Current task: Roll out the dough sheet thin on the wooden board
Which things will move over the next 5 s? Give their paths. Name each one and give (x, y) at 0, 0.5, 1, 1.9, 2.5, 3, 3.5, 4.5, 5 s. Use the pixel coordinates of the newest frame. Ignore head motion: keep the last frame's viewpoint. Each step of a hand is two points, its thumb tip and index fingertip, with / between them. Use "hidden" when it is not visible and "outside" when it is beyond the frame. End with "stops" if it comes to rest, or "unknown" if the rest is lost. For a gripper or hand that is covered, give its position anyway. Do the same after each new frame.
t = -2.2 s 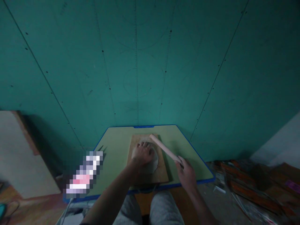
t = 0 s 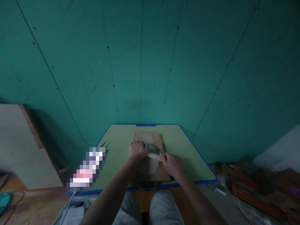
wooden rolling pin: (151, 155) (152, 152) (153, 149) (151, 152) (153, 147) (152, 148) (151, 152) (152, 148) (153, 147)
right hand: (161, 154)/(164, 160) (165, 156)/(163, 153) (164, 145)/(165, 150) unknown

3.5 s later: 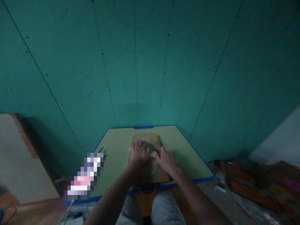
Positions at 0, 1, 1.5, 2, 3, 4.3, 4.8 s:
left hand: (147, 148)/(147, 145) (152, 142)/(151, 140) unknown
right hand: (155, 152)/(161, 152) (159, 147)/(161, 149) (161, 148)/(160, 148) unknown

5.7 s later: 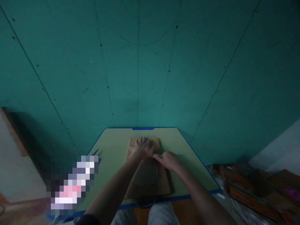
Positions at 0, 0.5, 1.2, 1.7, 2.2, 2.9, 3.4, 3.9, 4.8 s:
left hand: (152, 150)/(153, 147) (150, 154)/(148, 146) (153, 147)/(152, 142) (153, 143)/(149, 138) unknown
right hand: (153, 155)/(161, 161) (152, 166)/(162, 166) (155, 160)/(162, 161) (156, 159)/(161, 161) (157, 161)/(162, 161) (156, 162)/(163, 160) (156, 157)/(164, 158) (155, 163)/(162, 162) (160, 156)/(163, 156)

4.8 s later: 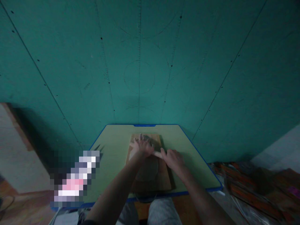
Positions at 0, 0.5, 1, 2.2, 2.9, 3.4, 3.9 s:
left hand: (151, 145)/(149, 141) (153, 138)/(150, 137) (153, 143)/(151, 144) unknown
right hand: (161, 152)/(164, 153) (164, 145)/(166, 149) (159, 149)/(162, 150) (157, 154)/(159, 158) (159, 150)/(158, 148) (159, 149)/(157, 147) (155, 154)/(157, 149)

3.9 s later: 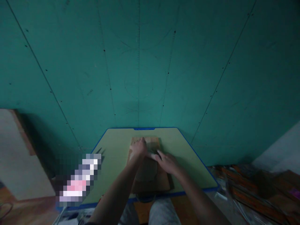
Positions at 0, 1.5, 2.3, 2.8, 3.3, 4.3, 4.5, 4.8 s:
wooden rolling pin: (150, 155) (152, 153) (147, 160) (149, 161) (153, 154) (146, 163) (146, 160) (147, 156)
left hand: (143, 142)/(143, 142) (149, 142)/(146, 140) (141, 153)/(142, 150) (147, 150)/(147, 149) (153, 139)/(151, 141) (142, 159)/(143, 155) (142, 155)/(141, 152) (145, 148)/(142, 146)
right hand: (155, 156)/(157, 151) (158, 153)/(157, 149) (151, 169)/(156, 156) (150, 172)/(152, 156) (156, 157)/(162, 147) (148, 165)/(148, 157) (149, 158)/(150, 154) (151, 150)/(153, 151)

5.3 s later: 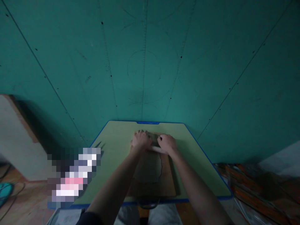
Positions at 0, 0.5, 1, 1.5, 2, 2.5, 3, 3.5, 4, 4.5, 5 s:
wooden rolling pin: (151, 148) (152, 146) (151, 148) (148, 158) (147, 157) (145, 154) (147, 146) (147, 143) (147, 142) (147, 142) (147, 146)
left hand: (149, 136)/(146, 136) (147, 134)/(146, 132) (149, 138)/(146, 136) (146, 156)/(143, 155) (141, 159)/(138, 150) (145, 146)/(144, 147) (146, 136)/(143, 137) (145, 130)/(143, 131) (143, 129)/(143, 131) (143, 131)/(142, 132) (145, 140)/(142, 139)
right hand: (159, 137)/(159, 140) (160, 133)/(160, 137) (158, 137)/(159, 140) (153, 153)/(154, 153) (149, 159)/(149, 157) (147, 152)/(148, 144) (150, 139)/(150, 138) (154, 131)/(154, 133) (155, 131)/(155, 134) (154, 131)/(155, 134) (154, 139)/(155, 138)

